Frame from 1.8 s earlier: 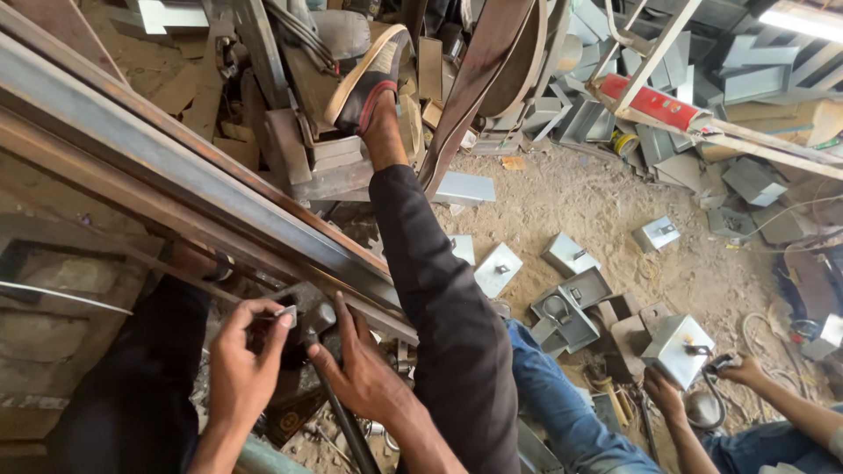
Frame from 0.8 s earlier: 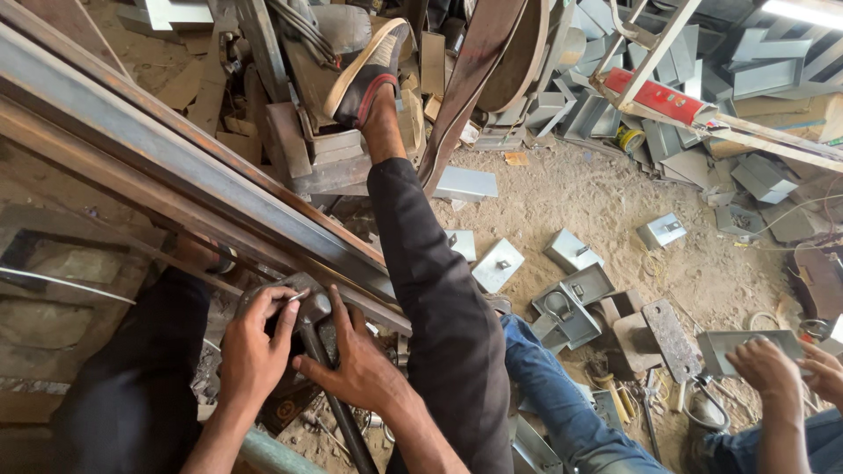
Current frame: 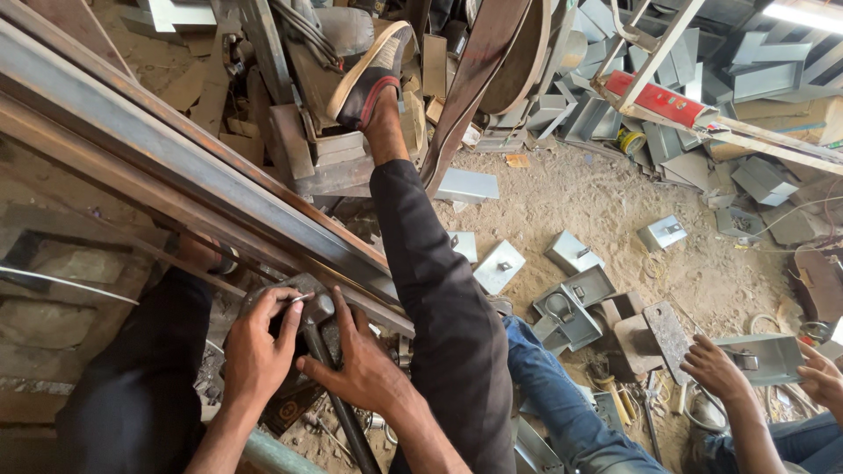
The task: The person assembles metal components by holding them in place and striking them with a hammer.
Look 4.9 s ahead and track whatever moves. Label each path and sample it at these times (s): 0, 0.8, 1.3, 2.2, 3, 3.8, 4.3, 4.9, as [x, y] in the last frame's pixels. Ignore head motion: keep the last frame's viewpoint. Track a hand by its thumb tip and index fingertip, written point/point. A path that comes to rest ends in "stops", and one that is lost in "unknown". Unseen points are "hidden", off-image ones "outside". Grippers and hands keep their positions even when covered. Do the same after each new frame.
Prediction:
steel hammer with dark handle: [323, 363] [323, 363] [323, 363] [323, 363] [323, 363] [327, 356] [378, 334] [373, 330]
small metal bracket with hole: [302, 298] [303, 297] [301, 298] [256, 299] [257, 300] [225, 286] [261, 288] [309, 313]
left hand: [298, 305]/[295, 296] [299, 305]/[297, 296] [299, 304]/[295, 295] [258, 304]/[249, 294] [258, 302]/[252, 293] [233, 292]/[217, 272] [275, 309]/[255, 275] [323, 333]/[306, 298]
right hand: [298, 368]/[341, 286] [300, 367]/[345, 286] [299, 369]/[342, 284] [297, 373]/[343, 287] [296, 369]/[343, 285] [315, 368]/[334, 312] [344, 330]/[385, 289] [356, 323]/[375, 292]

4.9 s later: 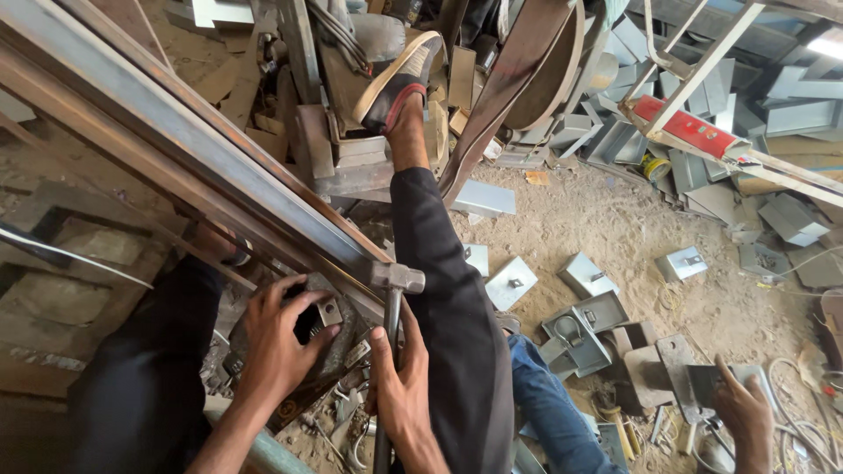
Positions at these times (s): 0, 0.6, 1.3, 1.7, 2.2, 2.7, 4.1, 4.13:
steel hammer with dark handle: [391, 334] [386, 336] [381, 333] [386, 329] [353, 321] [357, 319] [337, 370] [337, 370]
left hand: [340, 333]/[326, 297] [343, 339]/[330, 301] [337, 334]/[317, 297] [341, 358]/[295, 269] [342, 359]/[283, 264] [330, 353]/[290, 265] [313, 311]/[306, 282] [313, 310]/[306, 283]
right hand: [376, 326]/[395, 297] [362, 324]/[398, 297] [372, 334]/[392, 300] [375, 341]/[388, 291] [370, 357]/[346, 299] [363, 352]/[353, 295] [406, 60]/[390, 50] [407, 58]/[389, 48]

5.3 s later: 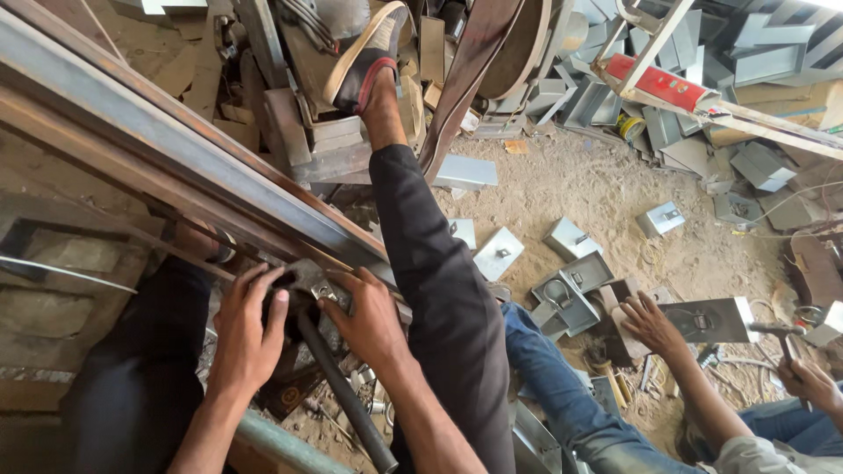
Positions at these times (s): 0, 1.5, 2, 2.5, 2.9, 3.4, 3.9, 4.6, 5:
small metal bracket with hole: [324, 292] [316, 286] [315, 288] [311, 289] [311, 293] [354, 268] [611, 389] hidden hidden
left hand: [285, 292]/[281, 269] [304, 298]/[306, 290] [299, 297]/[298, 287] [306, 302]/[307, 289] [309, 307]/[306, 294] [314, 308]/[306, 277] [331, 313]/[325, 307] [306, 306]/[286, 275] [251, 292]/[240, 275]
right hand: [329, 301]/[335, 270] [327, 294]/[328, 277] [324, 295]/[324, 280] [322, 295]/[324, 280] [322, 296]/[328, 286] [368, 275]/[374, 265] [623, 390]/[616, 382] [568, 332]/[565, 321] [354, 282]/[356, 263]

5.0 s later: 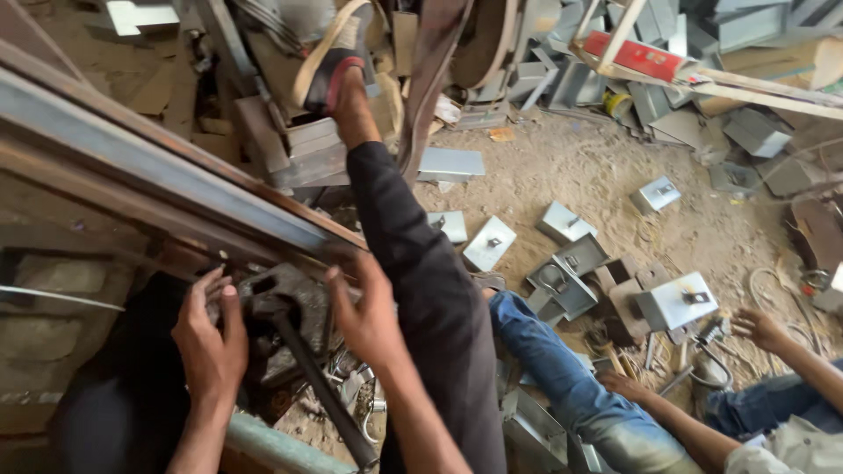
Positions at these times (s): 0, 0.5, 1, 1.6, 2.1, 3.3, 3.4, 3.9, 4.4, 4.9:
left hand: [232, 291]/[221, 275] [232, 281]/[236, 284] stops
right hand: [332, 271]/[334, 253] [278, 301]/[316, 266] [268, 317]/[300, 257] [257, 318]/[297, 258] [260, 321]/[301, 251] stops

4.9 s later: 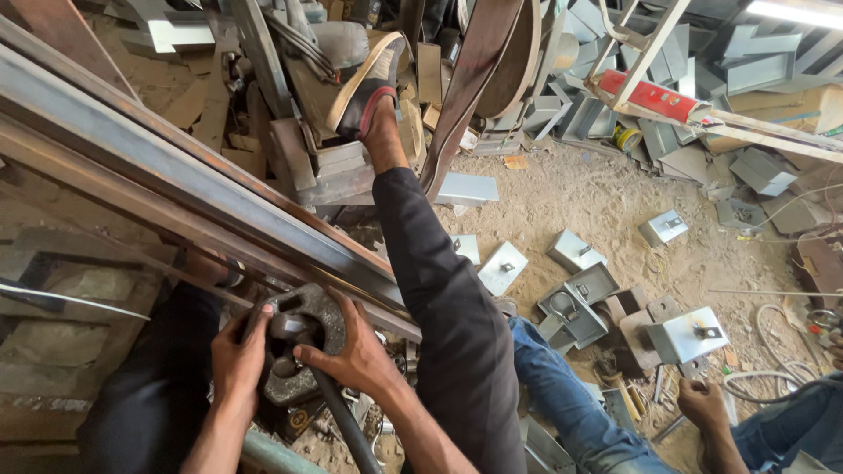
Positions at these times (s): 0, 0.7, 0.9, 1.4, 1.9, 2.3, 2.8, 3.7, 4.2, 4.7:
small metal bracket with hole: hidden hidden hidden hidden hidden hidden hidden [233, 335] [274, 281] [264, 281]
left hand: [267, 307]/[267, 306] [267, 306]/[266, 306] [267, 305]/[266, 306] [265, 306]/[265, 307] [176, 351]/[174, 338] outside outside [235, 343]/[222, 313] [272, 285]/[268, 274] [271, 286]/[263, 265]
right hand: [295, 356]/[333, 286] [295, 353]/[332, 285] [295, 353]/[331, 285] [294, 351]/[329, 284] [272, 372]/[303, 305] [245, 383]/[280, 314] [253, 379]/[284, 309] [301, 369]/[322, 289] [304, 365]/[313, 293] [307, 364]/[320, 295]

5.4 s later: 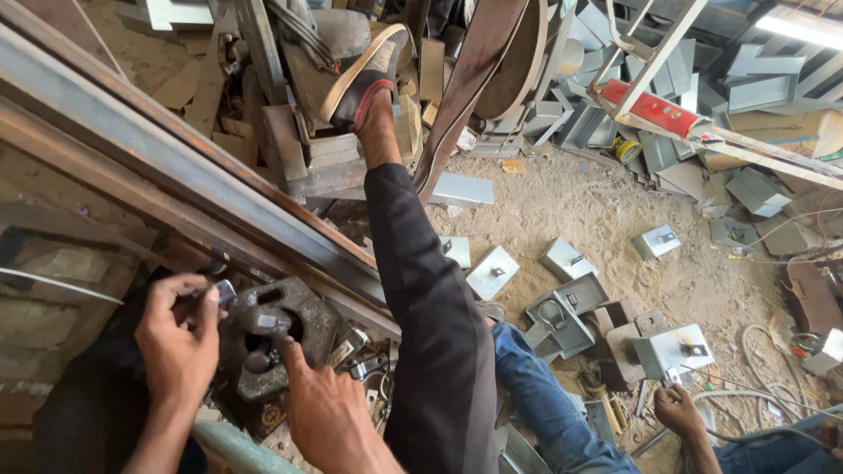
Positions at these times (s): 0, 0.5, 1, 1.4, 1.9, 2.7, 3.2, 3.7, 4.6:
small metal bracket with hole: [221, 292] [229, 290] [208, 303] [228, 310] [234, 304] stops
left hand: [215, 293]/[203, 284] [225, 300]/[217, 288] [209, 307]/[202, 278] [225, 305]/[224, 290] [231, 309]/[226, 290] [245, 324]/[225, 298] [248, 327]/[224, 302] [249, 313]/[220, 295] [248, 313]/[220, 297]

